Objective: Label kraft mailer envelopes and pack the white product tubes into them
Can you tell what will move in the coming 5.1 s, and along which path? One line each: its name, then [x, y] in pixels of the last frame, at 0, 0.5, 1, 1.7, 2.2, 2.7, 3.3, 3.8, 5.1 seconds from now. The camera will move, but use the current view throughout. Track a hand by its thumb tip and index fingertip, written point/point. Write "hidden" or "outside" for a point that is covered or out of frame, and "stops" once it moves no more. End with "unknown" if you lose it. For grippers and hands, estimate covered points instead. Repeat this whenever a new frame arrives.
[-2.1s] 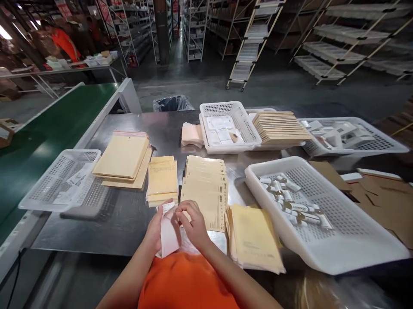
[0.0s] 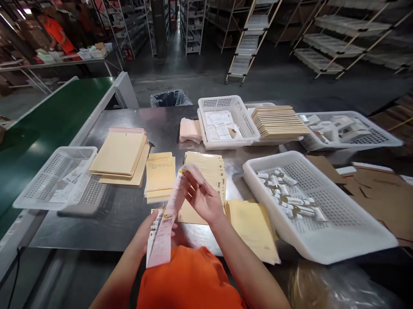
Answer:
strip of shipping labels: [163, 227] [166, 236] [167, 233] [167, 228] [168, 232] [167, 232] [168, 224] [179, 214] [166, 229]
right hand: [202, 178]/[191, 175] [171, 214]/[170, 215] [176, 215]/[177, 218] [177, 214]/[173, 217] [181, 207]/[182, 209] [183, 207]/[183, 211] [184, 205]/[180, 208] [173, 213]/[171, 218] [179, 212]/[179, 220]

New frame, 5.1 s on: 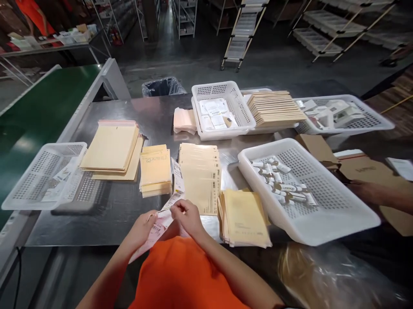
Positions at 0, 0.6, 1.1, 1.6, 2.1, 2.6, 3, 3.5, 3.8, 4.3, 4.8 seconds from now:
strip of shipping labels: [160, 223] [168, 220] [162, 221] [160, 223] [155, 240] [154, 242] [154, 239] [134, 239] [139, 239] [142, 235] [133, 229]
right hand: [172, 206]/[173, 213] [178, 194]/[177, 201] [177, 203]/[177, 205] [179, 206]/[173, 200] [171, 210]/[168, 199] [177, 218]/[171, 220] [177, 213]/[181, 216] [171, 196]/[168, 194] [152, 200]/[153, 200] [183, 180]/[185, 185] [154, 214]/[157, 220]

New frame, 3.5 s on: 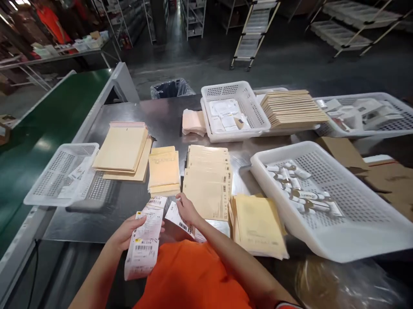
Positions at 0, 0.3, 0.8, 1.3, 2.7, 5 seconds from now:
strip of shipping labels: [145, 240] [150, 241] [153, 238] [143, 230] [112, 186] hidden
left hand: [150, 217]/[158, 218] [156, 220]/[157, 219] [161, 220]/[163, 221] [122, 218]/[133, 210] [111, 215]/[116, 210] unknown
right hand: [181, 199]/[178, 196] [163, 203]/[164, 202] [195, 184]/[195, 189] [164, 216]/[166, 222] [108, 176]/[118, 170] [120, 201]/[120, 198]

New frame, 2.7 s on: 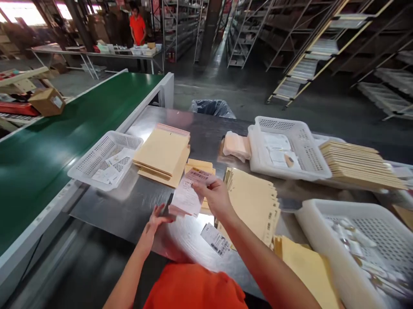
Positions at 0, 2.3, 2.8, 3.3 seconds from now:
single white shipping label: [215, 239] [215, 239] [210, 234] [201, 238]
right hand: [193, 183]/[195, 178] [155, 203]/[154, 200] [218, 244]/[217, 231] [206, 229]/[201, 229]

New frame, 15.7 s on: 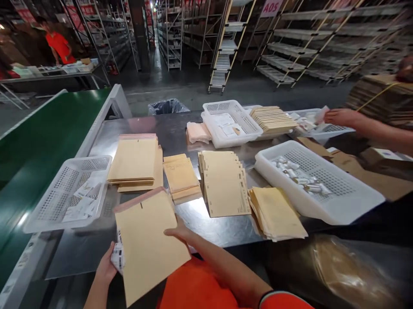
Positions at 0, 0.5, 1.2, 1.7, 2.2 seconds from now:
strip of shipping labels: [117, 259] [130, 245] [133, 283] outside outside
single white shipping label: [119, 246] [130, 235] [125, 256] [172, 240] [183, 234]
left hand: [118, 244]/[122, 238] [130, 232]/[133, 230] [116, 271]/[122, 273] [155, 283]/[154, 274] [181, 265]/[174, 271]

